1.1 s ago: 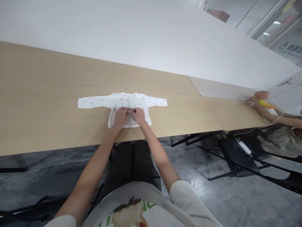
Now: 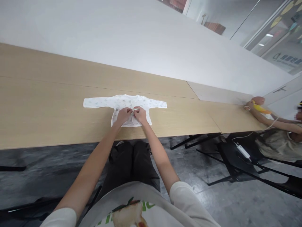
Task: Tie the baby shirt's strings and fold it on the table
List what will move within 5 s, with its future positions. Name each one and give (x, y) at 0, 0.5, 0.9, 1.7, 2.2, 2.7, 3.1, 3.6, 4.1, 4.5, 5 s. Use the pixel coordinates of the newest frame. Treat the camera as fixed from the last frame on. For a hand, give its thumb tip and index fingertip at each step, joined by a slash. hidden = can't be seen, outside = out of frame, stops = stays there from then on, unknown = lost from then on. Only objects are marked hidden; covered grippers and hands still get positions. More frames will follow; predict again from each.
left hand: (131, 111)/(132, 112) (131, 111)/(133, 112) (131, 110)/(132, 112) (130, 112)/(132, 112) (130, 111)/(131, 113) (132, 112)/(133, 113) (131, 114)/(132, 109) (130, 119)/(130, 111) (129, 122)/(130, 124) (129, 127)/(129, 128) (127, 117)/(129, 117)
right hand: (136, 112)/(133, 108) (134, 112)/(132, 110) (134, 112)/(132, 109) (132, 113)/(132, 114) (134, 111)/(135, 113) (134, 112)/(135, 112) (135, 114)/(136, 114) (138, 116)/(138, 116) (134, 126)/(135, 125) (135, 127)/(135, 128) (140, 117)/(139, 117)

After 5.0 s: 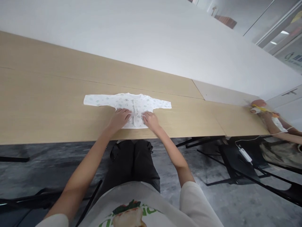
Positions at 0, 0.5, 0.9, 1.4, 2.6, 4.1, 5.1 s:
white patterned baby shirt: (134, 111) (134, 111) (135, 112) (134, 113) (134, 105) (134, 118) (134, 119)
left hand: (130, 116)/(131, 115) (134, 110)/(133, 112) (134, 111)/(135, 112) (128, 100)/(129, 100) (113, 108)/(112, 106) (95, 117)/(88, 111) (136, 133)/(138, 127)
right hand: (143, 117)/(142, 116) (139, 113)/(136, 113) (144, 108)/(142, 108) (148, 97)/(147, 98) (154, 111)/(154, 115) (132, 123)/(132, 122) (144, 125)/(142, 121)

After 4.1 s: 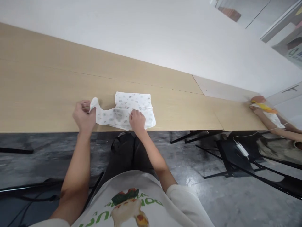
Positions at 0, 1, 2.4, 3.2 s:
left hand: (96, 109)/(89, 102) (136, 125)/(137, 119) (121, 107)/(116, 102) (122, 106)/(116, 102)
right hand: (132, 115)/(132, 114) (144, 118)/(142, 115) (153, 109)/(153, 108) (154, 108)/(153, 106)

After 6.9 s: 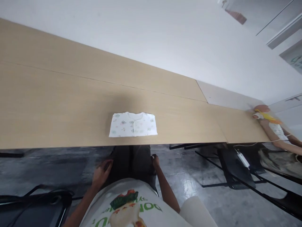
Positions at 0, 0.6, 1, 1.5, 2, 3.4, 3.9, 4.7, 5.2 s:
white patterned baby shirt: (133, 125) (133, 125) (135, 124) (134, 125) (134, 124) (136, 115) (137, 131) (133, 128) (135, 127)
left hand: (112, 164)/(115, 163) (114, 137)/(114, 136) (119, 124)/(116, 117) (119, 126)/(116, 119) (116, 123)/(114, 119) (119, 103)/(115, 100) (124, 96)/(113, 91) (123, 107)/(124, 108) (136, 114)/(136, 114)
right hand: (151, 153)/(152, 151) (161, 142)/(158, 139) (151, 127)/(152, 123) (152, 127)/(153, 124) (152, 126)/(154, 123) (157, 106)/(157, 107) (161, 101)/(169, 108) (144, 109)/(141, 109) (141, 115)/(136, 113)

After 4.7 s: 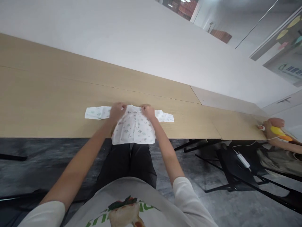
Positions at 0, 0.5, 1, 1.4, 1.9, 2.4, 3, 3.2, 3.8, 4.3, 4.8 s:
left hand: (125, 106)/(126, 107) (137, 113)/(137, 113) (136, 113)/(136, 114) (137, 112)/(138, 112) (136, 112)/(138, 111) (137, 120)/(136, 120) (137, 119)/(137, 119) (138, 118)/(138, 119) (139, 120)/(138, 119) (135, 129)/(135, 131) (134, 129)/(134, 130)
right hand: (144, 108)/(141, 108) (141, 114)/(137, 112) (141, 113)/(139, 112) (140, 112)/(139, 109) (142, 113)/(140, 108) (140, 121)/(137, 121) (140, 120)/(140, 121) (140, 119)/(139, 120) (140, 118)/(139, 119) (139, 129)/(137, 129) (138, 130)/(138, 131)

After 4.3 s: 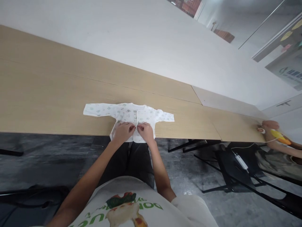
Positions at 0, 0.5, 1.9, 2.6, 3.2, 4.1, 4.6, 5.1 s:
white patterned baby shirt: (134, 123) (134, 123) (134, 123) (136, 115) stops
left hand: (134, 128)/(134, 129) (133, 128)/(133, 129) (122, 115)/(123, 110) (136, 107)/(139, 107) (139, 106)/(139, 104) (138, 103)/(138, 103) stops
right hand: (138, 128)/(137, 128) (137, 129)/(137, 130) (154, 119)/(155, 116) (140, 103)/(138, 105) (147, 105)/(145, 102) (140, 104)/(140, 102) stops

